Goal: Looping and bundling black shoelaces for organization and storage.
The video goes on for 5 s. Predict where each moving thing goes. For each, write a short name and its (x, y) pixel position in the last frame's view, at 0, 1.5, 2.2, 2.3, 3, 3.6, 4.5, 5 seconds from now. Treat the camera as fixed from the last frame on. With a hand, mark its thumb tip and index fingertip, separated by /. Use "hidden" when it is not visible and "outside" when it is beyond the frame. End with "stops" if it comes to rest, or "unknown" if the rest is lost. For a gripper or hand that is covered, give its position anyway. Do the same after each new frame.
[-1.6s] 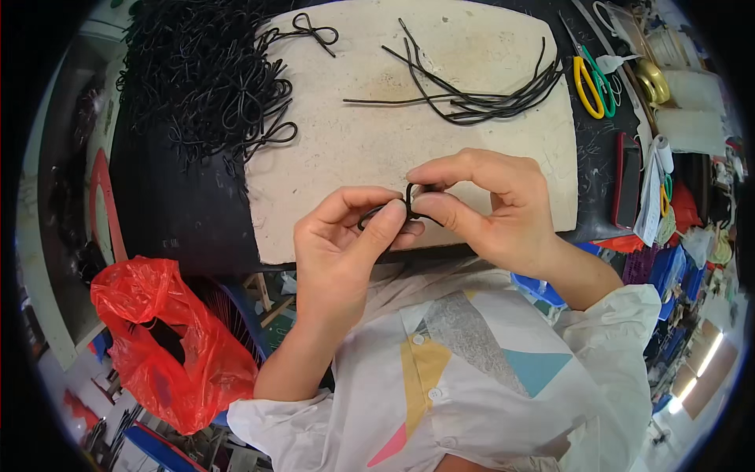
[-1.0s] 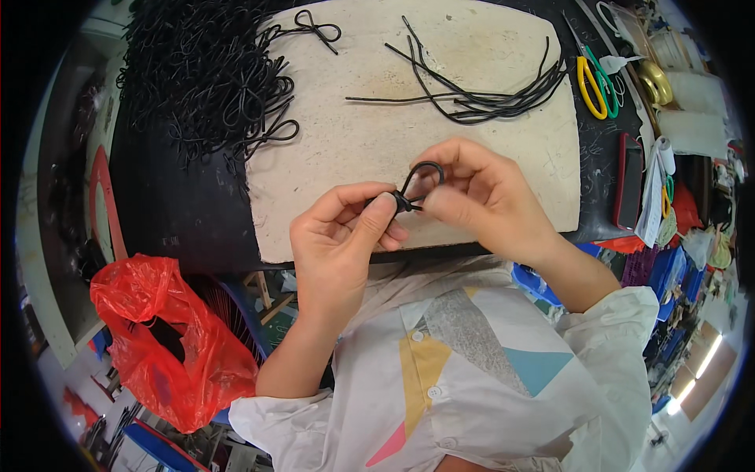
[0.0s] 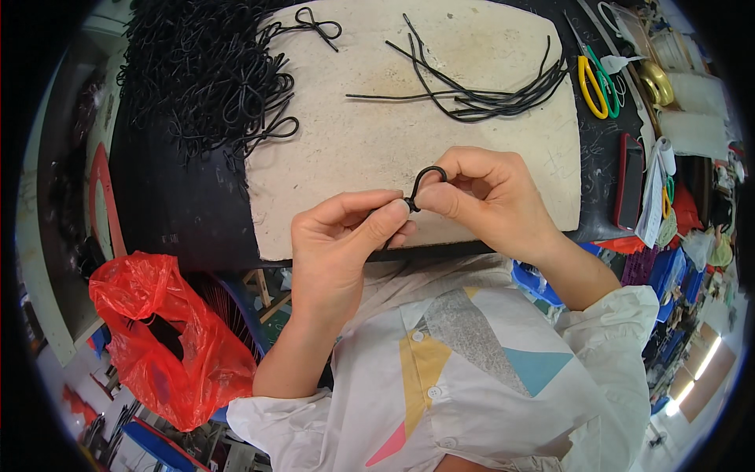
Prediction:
black shoelace: (412, 203) (399, 204) (403, 206) (403, 205) (403, 211) (425, 231) hidden hidden
black shoelace: (436, 94) (436, 94) (436, 94) (436, 94) (436, 94) (436, 94) (446, 98) (414, 133)
left hand: (389, 207)/(394, 194) (381, 201)/(379, 194) (391, 221)/(383, 180) (390, 222)/(384, 181) (379, 213)/(375, 184) (413, 232)/(414, 232) (394, 123)/(393, 106) (399, 133)/(389, 97)
right hand: (426, 198)/(425, 194) (418, 211)/(425, 212) (421, 201)/(415, 191) (422, 200)/(417, 190) (428, 170)/(419, 187) (422, 214)/(419, 221) (457, 105)/(458, 98) (435, 145)/(432, 135)

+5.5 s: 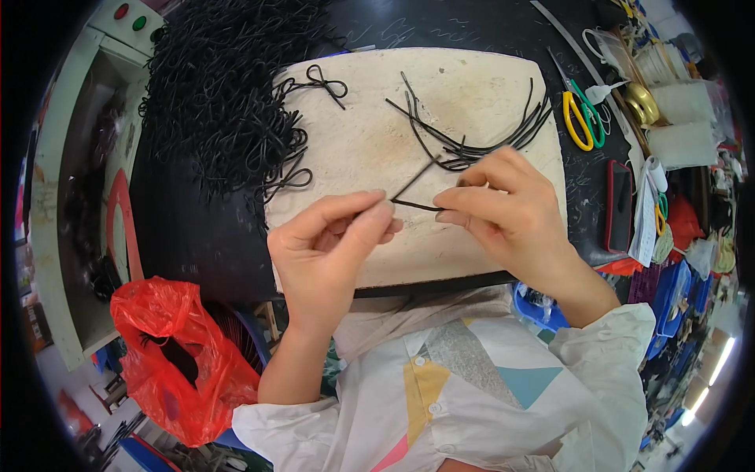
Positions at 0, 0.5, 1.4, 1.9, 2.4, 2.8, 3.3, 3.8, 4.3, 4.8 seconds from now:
black shoelace: (395, 202) (410, 209) (397, 211) (406, 242) (417, 239) (410, 235) (410, 248) (406, 245) (399, 239) (400, 236)
left hand: (377, 212)/(376, 194) (401, 224)/(400, 205) (388, 219)/(392, 211) (404, 249)/(402, 235) (409, 257)/(401, 243) (392, 244)/(393, 229) (391, 244)/(397, 236) (394, 246)/(393, 233) (386, 239)/(387, 227) (385, 240)/(388, 225)
right hand: (453, 211)/(453, 204) (432, 205)/(441, 191) (425, 248)/(430, 238) (424, 243)/(421, 234) (435, 243)/(429, 237) (434, 240)/(431, 228) (429, 235)/(415, 208) (428, 238)/(417, 223) (417, 245)/(414, 230) (421, 236)/(427, 212)

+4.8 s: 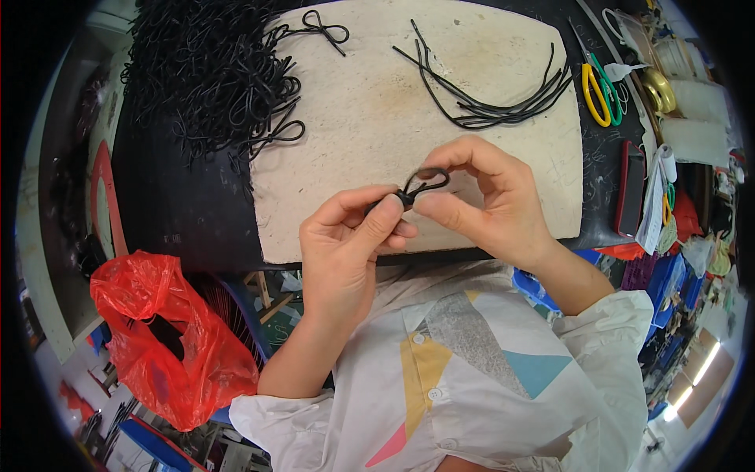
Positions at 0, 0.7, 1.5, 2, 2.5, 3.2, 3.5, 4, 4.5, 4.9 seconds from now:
black shoelace: (406, 198) (403, 205) (400, 210) (402, 215) (399, 207) (400, 205) (410, 212) stops
left hand: (388, 203)/(391, 186) (387, 208)/(396, 192) (390, 223)/(390, 203) (384, 219)/(387, 198) (375, 216)/(384, 201) (367, 203)/(374, 198) (363, 200)/(370, 198) (398, 222)/(388, 186) (389, 215)/(383, 193) (398, 214)/(396, 198)
right hand: (430, 199)/(438, 171) (431, 209)/(431, 195) (425, 221)/(422, 209) (427, 219)/(426, 202) (429, 207)/(432, 193) (436, 209)/(429, 198) (450, 219)/(447, 197) (437, 203)/(424, 196) (423, 214)/(419, 198) (452, 173)/(434, 187)

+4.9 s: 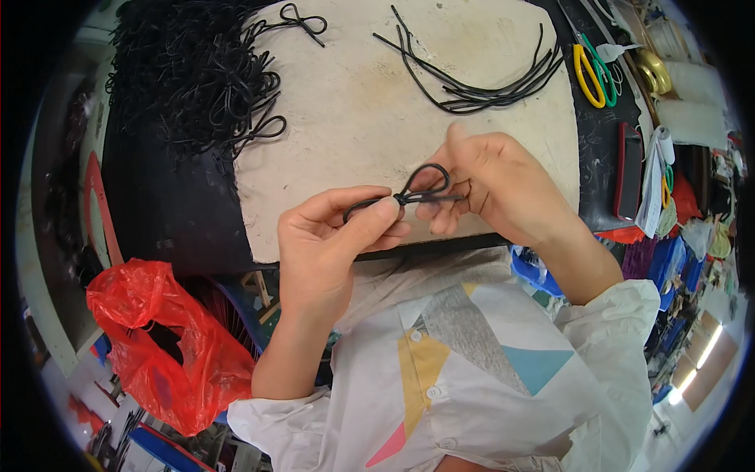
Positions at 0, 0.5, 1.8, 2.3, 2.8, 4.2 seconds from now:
black shoelace: (401, 199) (404, 204) (389, 199) (404, 202) (399, 208) (427, 231)
right hand: (439, 159)/(421, 176) (428, 178)/(426, 194) (403, 204)/(397, 195) (421, 197)/(411, 189) (411, 207)/(406, 201) (421, 212)/(422, 222)

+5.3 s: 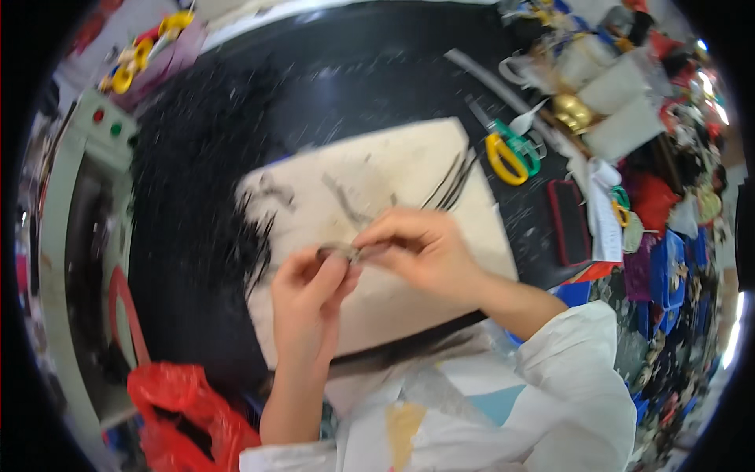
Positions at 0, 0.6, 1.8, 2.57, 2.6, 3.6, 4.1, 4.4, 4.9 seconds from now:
black shoelace: (352, 253) (369, 278) (374, 326) (362, 310) (365, 310) (357, 313) (360, 314) (361, 323) (361, 317)
left hand: (336, 259)/(332, 252) (352, 289)/(352, 271) (381, 335)/(380, 327) (355, 321)/(357, 311) (355, 320)/(355, 309) (339, 319)/(338, 306) (345, 319)/(348, 312) stops
right hand: (370, 257)/(365, 246) (377, 268)/(371, 271) (336, 270)/(326, 259) (364, 312)/(360, 304) (365, 309)/(360, 302) (383, 314)/(380, 308) (370, 302)/(359, 287) (373, 308)/(361, 296) (370, 309)/(362, 296)

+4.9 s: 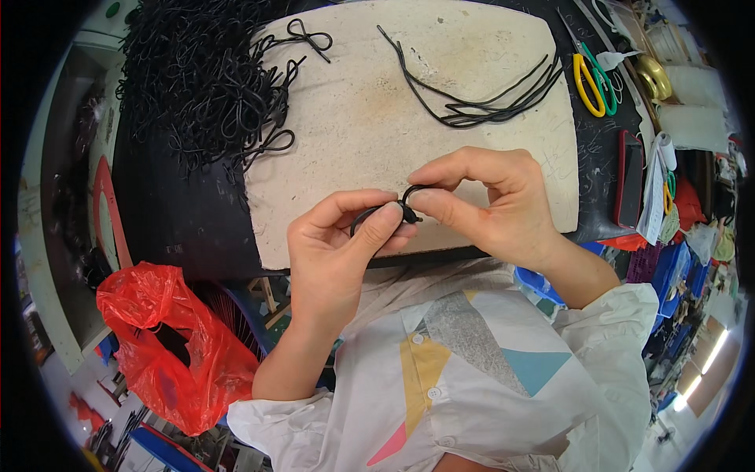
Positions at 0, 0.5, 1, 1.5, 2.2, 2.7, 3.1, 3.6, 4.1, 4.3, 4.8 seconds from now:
black shoelace: (406, 210) (402, 210) (397, 208) (383, 205) (401, 210) (429, 246) (408, 212) (408, 201) (398, 215) (405, 206) (406, 216)
left hand: (389, 211)/(390, 194) (384, 210)/(385, 195) (378, 208)/(383, 195) (351, 193)/(362, 190) (350, 193)/(370, 194) (413, 257)/(421, 240) (395, 231)/(398, 205) (390, 232)/(396, 203) (378, 223)/(392, 205) (349, 204)/(387, 205) (378, 214)/(389, 207)
right hand: (426, 200)/(417, 180) (430, 181)/(424, 181) (418, 214)/(417, 200) (411, 213)/(411, 210) (418, 199)/(410, 193) (428, 200)/(424, 237) (426, 208)/(417, 192) (415, 212)/(411, 200) (415, 202)/(408, 199) (426, 186)/(413, 193) (421, 194)/(414, 200)

